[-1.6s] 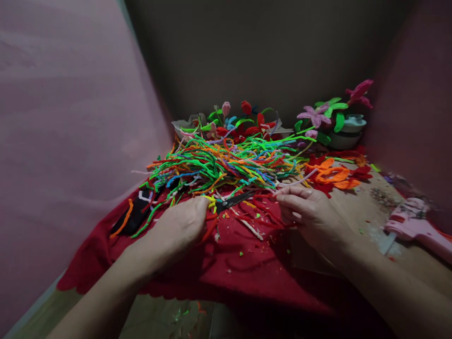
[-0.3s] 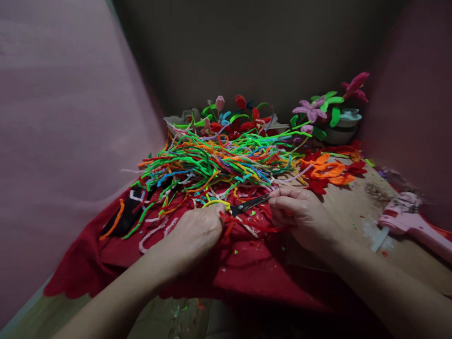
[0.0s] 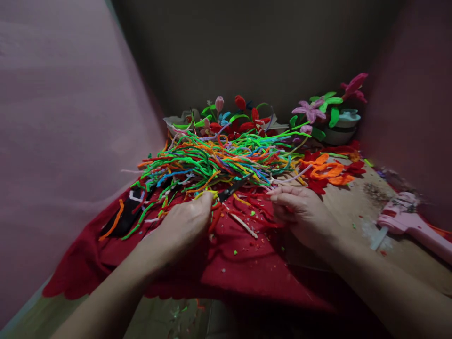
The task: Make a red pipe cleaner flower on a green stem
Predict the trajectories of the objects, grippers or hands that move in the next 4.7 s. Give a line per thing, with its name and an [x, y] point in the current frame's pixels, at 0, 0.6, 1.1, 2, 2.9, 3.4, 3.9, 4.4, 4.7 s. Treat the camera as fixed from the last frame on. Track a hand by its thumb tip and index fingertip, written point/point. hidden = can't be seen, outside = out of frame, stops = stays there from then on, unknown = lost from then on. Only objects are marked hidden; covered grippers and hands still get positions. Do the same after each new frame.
scissors with red and yellow handles: [218, 201] [203, 202] stops
red pipe cleaner petal: [269, 199] [272, 196] [264, 171] [257, 179] [258, 182] [260, 182] [262, 183] stops
left hand: [201, 213]/[207, 213] [279, 201]/[271, 198] [271, 175]/[272, 176] [261, 173]/[259, 184] [266, 180]/[259, 192] [268, 184]/[259, 196] [267, 184]/[264, 191] [269, 186]/[264, 198] [264, 190]/[265, 194]
right hand: [272, 201]/[275, 200] [274, 188]/[275, 184] [274, 187]/[270, 192] [265, 199]/[264, 194] [260, 200]/[265, 209] [263, 195]/[263, 200] [264, 197]/[260, 200] [262, 197]/[261, 201] [265, 196]/[267, 203]

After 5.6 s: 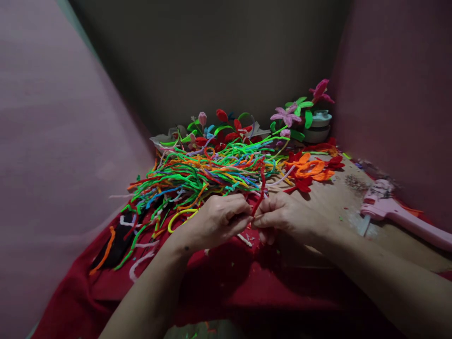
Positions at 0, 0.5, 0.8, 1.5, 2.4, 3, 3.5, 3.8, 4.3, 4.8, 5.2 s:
red pipe cleaner petal: [257, 204] [250, 199] [250, 206] [253, 196] [256, 196] [256, 197] [251, 200] [254, 204] [254, 205] [254, 207] [266, 192]
left hand: [249, 219]/[250, 226] [251, 202]/[243, 209] [250, 203]/[251, 199] [255, 202]/[248, 211] [255, 203]/[253, 207] [257, 204]/[253, 209] [254, 204]/[251, 211] [253, 200]/[249, 207] [254, 200]/[250, 207] [255, 199]/[250, 203] [263, 202]/[254, 207]
right hand: [254, 225]/[259, 231] [259, 209]/[258, 219] [255, 207]/[260, 221] [255, 207]/[259, 212] [256, 202]/[260, 209] [255, 203]/[261, 211] [261, 202]/[252, 202] [256, 208]/[265, 219] [257, 207]/[263, 218] [252, 216]/[257, 228] [257, 196]/[258, 200]

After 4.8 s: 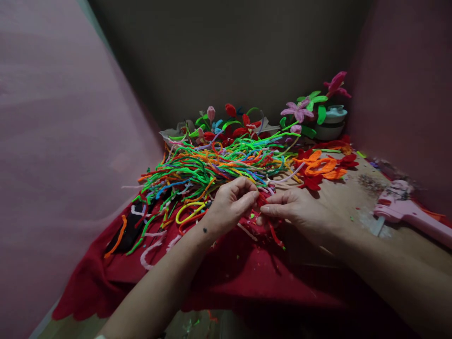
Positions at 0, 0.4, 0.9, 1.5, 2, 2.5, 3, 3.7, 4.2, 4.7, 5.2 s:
scissors with red and yellow handles: [201, 209] [201, 209] [201, 209] [201, 209] [202, 209] [212, 219] [234, 223] [239, 226] [236, 225] [231, 226] [233, 221]
red pipe cleaner petal: [261, 202] [274, 187] [280, 186] [284, 182] [281, 182] [280, 186] [276, 193] [273, 197] [274, 196] [278, 193] [274, 199]
left hand: [262, 193]/[257, 198] [271, 197]/[261, 202] [275, 209]/[273, 215] [238, 212]/[238, 212] [187, 218]/[191, 222] [196, 223]/[200, 229] [215, 223]/[221, 226] [220, 225]/[224, 231] [215, 227]/[219, 232] [214, 225]/[216, 235] [217, 225]/[218, 232]
right hand: [259, 211]/[264, 223] [265, 191]/[265, 194] [276, 179]/[278, 183] [281, 178]/[281, 178] [276, 182]/[277, 180] [275, 185]/[273, 183] [272, 192]/[270, 192] [270, 199]/[267, 198] [271, 198]/[268, 198] [272, 193]/[271, 192] [267, 198]/[267, 199]

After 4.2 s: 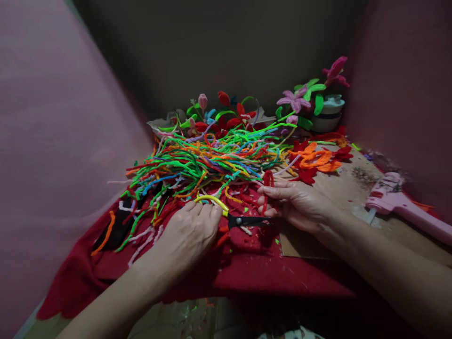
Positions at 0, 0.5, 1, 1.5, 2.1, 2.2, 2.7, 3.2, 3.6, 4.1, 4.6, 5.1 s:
scissors with red and yellow handles: [228, 221] [223, 222] [224, 216] [225, 218] [225, 223] [224, 223] [228, 232] [228, 234] [234, 222] [218, 207] [222, 213] [220, 207]
red pipe cleaner petal: [268, 190] [272, 187] [268, 193] [266, 195] [264, 201] [264, 201] [268, 189] [278, 200] [280, 201] [273, 198] [274, 202] [271, 201]
left hand: [207, 222]/[211, 227] [206, 221]/[208, 231] [209, 220]/[210, 227] [207, 222]/[210, 230] [204, 227]/[208, 233] [204, 227]/[207, 233] [207, 235]/[210, 238] [250, 258]/[251, 256] [268, 248]/[268, 248] [264, 217]/[260, 214] [263, 214]/[257, 218] [268, 215]/[256, 213]
right hand: [264, 193]/[261, 192] [265, 187]/[265, 186] [261, 193]/[260, 194] [259, 195]/[261, 198] [258, 202]/[266, 205] [258, 202]/[266, 205] [259, 194]/[260, 193] [279, 186]/[280, 188] [283, 187]/[285, 190] [266, 203]/[269, 198] [262, 203]/[268, 202] [263, 206]/[267, 203]

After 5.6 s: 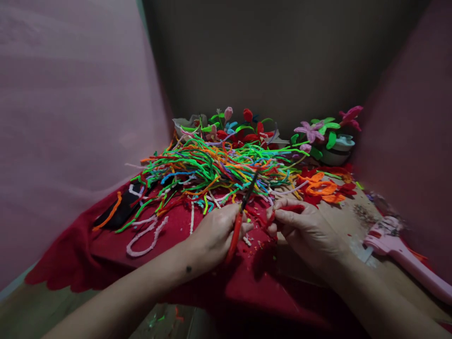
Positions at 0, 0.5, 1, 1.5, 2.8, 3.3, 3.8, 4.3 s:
scissors with red and yellow handles: [241, 212] [228, 229] [229, 236] [229, 237] [232, 244] [233, 245] [224, 225] [209, 203]
red pipe cleaner petal: [282, 212] [283, 218] [283, 222] [281, 223] [281, 239] [280, 238] [279, 228] [280, 213]
left hand: [251, 227]/[245, 230] [214, 228]/[216, 237] [212, 235]/[213, 243] [218, 241]/[214, 246] [217, 239]/[217, 246] [220, 243]/[220, 248] [207, 227]/[208, 231] [235, 206]/[230, 207]
right hand: [274, 214]/[275, 216] [276, 224]/[276, 221] [276, 231]/[276, 225] [275, 230]/[275, 225] [279, 246]/[276, 245] [280, 248]/[278, 245] [278, 236]/[279, 233] [267, 216]/[271, 216]

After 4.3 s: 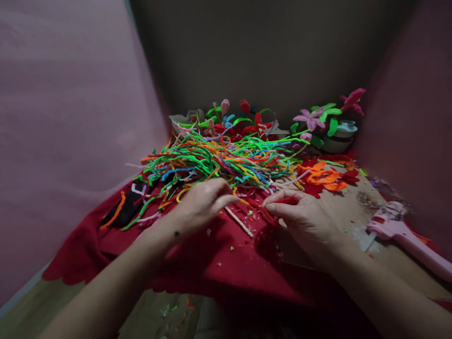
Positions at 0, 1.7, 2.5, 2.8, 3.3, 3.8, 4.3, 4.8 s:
red pipe cleaner petal: [280, 203] [276, 192] [276, 199] [277, 200] [277, 200] [278, 197] [278, 192] [277, 190]
left hand: [234, 199]/[230, 200] [280, 198]/[272, 210] [283, 213]/[276, 221] [283, 218]/[279, 222] [278, 216]/[280, 223] [285, 209]/[276, 218] [279, 201]/[271, 211] [281, 198]/[269, 207]

